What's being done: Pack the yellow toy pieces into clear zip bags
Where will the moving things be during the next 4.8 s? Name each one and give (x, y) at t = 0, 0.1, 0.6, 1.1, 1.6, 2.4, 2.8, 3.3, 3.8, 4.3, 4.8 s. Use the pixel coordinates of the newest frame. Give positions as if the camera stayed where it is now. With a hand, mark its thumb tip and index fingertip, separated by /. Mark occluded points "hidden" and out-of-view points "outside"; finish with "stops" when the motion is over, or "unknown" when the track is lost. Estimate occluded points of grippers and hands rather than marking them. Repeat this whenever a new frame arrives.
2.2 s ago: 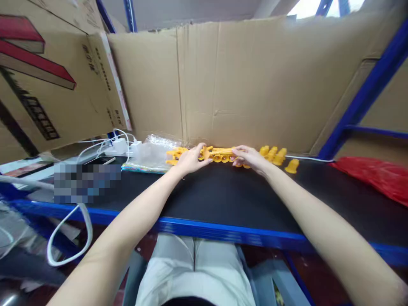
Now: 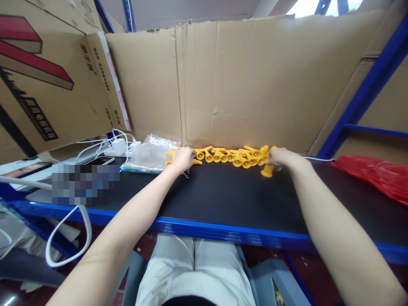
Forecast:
yellow bell-shaped plastic sleeve: (268, 170) (260, 170) (241, 168) (234, 167) (232, 167) (234, 163) (235, 160) (228, 158) (228, 158) (228, 157) (224, 156)
yellow T-handle with metal spiral: (193, 162) (194, 163) (196, 162) (201, 166) (206, 166) (206, 160) (206, 159) (206, 156) stops
left hand: (193, 155)/(195, 157) (192, 151)/(194, 152) (195, 142)/(195, 144) (202, 145)/(202, 149) (209, 169)/(204, 169) (200, 162)/(203, 161) (202, 162)/(205, 161) (205, 158)/(208, 154) stops
right hand: (264, 165)/(267, 166) (259, 165)/(263, 166) (238, 162)/(243, 164) (231, 171)/(233, 165) (227, 174)/(232, 169) (234, 168)/(234, 163) (235, 165)/(235, 161) (228, 163)/(225, 156) (226, 161)/(223, 156) (226, 160)/(223, 155) (229, 154)/(227, 156)

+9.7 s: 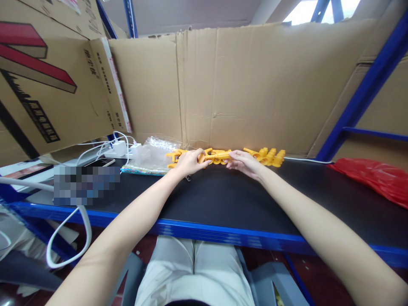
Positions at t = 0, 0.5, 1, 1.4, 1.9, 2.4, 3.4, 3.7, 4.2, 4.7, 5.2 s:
yellow bell-shaped plastic sleeve: (223, 156) (253, 146) (249, 156) (248, 158) (247, 157) (247, 157) (250, 157) (250, 157) hidden hidden hidden
yellow T-handle with metal spiral: (206, 157) (239, 139) (240, 151) (240, 151) (241, 151) (241, 151) (241, 151) (241, 151) (241, 151) hidden hidden
yellow bell-shaped plastic sleeve: hidden hidden hidden hidden hidden hidden hidden hidden (279, 156) (278, 169) (234, 170)
left hand: (210, 162)/(205, 155) (207, 164)/(207, 159) (197, 165)/(203, 164) (196, 166)/(202, 165) (197, 166)/(202, 165) (197, 163)/(198, 158) (207, 163)/(204, 159) (211, 162)/(204, 159) (213, 162)/(206, 157) unknown
right hand: (229, 154)/(229, 156) (248, 150)/(253, 142) (249, 163)/(244, 155) (245, 164)/(247, 153) (245, 159)/(249, 152) (245, 160)/(248, 152) (245, 161)/(247, 153) (246, 162)/(248, 153) (275, 158)/(278, 150) (275, 162)/(276, 160) (235, 168)/(231, 165)

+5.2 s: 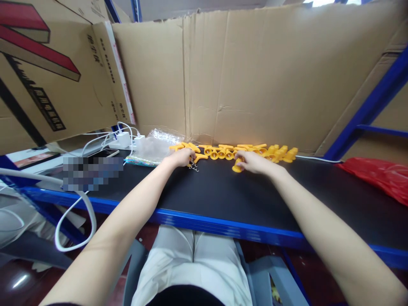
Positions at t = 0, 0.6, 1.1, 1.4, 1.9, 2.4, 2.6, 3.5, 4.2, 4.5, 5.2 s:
yellow bell-shaped plastic sleeve: (238, 166) (231, 164) (229, 164) (229, 164) (230, 163) (233, 163) (232, 164) (230, 162) (233, 159) (229, 158) (227, 155)
yellow T-handle with metal spiral: (199, 158) (200, 158) (200, 157) (205, 164) (201, 173) (199, 171) (201, 169) (203, 159) (204, 159) (206, 157) (206, 155)
left hand: (188, 160)/(194, 159) (189, 159)/(194, 160) (203, 143)/(202, 146) (213, 150)/(209, 155) (211, 168)/(208, 166) (201, 173)/(196, 171) (202, 169)/(198, 168) (200, 160)/(201, 157) (201, 161)/(202, 159) (206, 159)/(207, 156) (209, 157)/(208, 154)
right hand: (239, 163)/(235, 160) (228, 172)/(230, 165) (226, 171)/(230, 168) (226, 171)/(229, 168) (227, 169)/(231, 167) (234, 167)/(235, 160) (233, 169)/(234, 163) (233, 169)/(234, 161) (235, 165)/(234, 158) (231, 164)/(231, 157) (232, 157)/(231, 153)

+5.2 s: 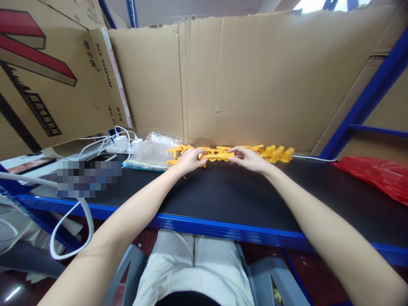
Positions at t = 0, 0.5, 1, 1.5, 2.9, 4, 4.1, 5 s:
yellow bell-shaped plastic sleeve: (224, 156) (225, 156) (226, 156) (226, 157) (224, 154) (224, 155) (224, 155) (251, 142)
yellow T-handle with metal spiral: (204, 157) (204, 158) (204, 156) (204, 156) (204, 155) (204, 155) (204, 155) (237, 136)
right hand: (230, 158)/(228, 154) (232, 157)/(229, 154) (233, 150)/(231, 166) (232, 150)/(231, 164) (230, 156)/(227, 153) (229, 150)/(229, 160) (229, 150)/(229, 160) (247, 144)/(252, 139)

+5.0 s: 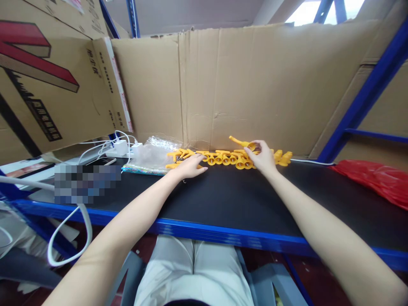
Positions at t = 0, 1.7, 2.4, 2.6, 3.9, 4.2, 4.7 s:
yellow bell-shaped plastic sleeve: hidden hidden (232, 169) (231, 168) (228, 162) stops
yellow T-handle with metal spiral: hidden (197, 160) (202, 170) (203, 171) (202, 159) (203, 156) (207, 153)
left hand: (206, 168)/(208, 159) (200, 153)/(199, 152) (201, 167)/(202, 166) (201, 172)/(203, 171) (199, 164)/(202, 158) (200, 162)/(202, 154) (202, 155)/(207, 148)

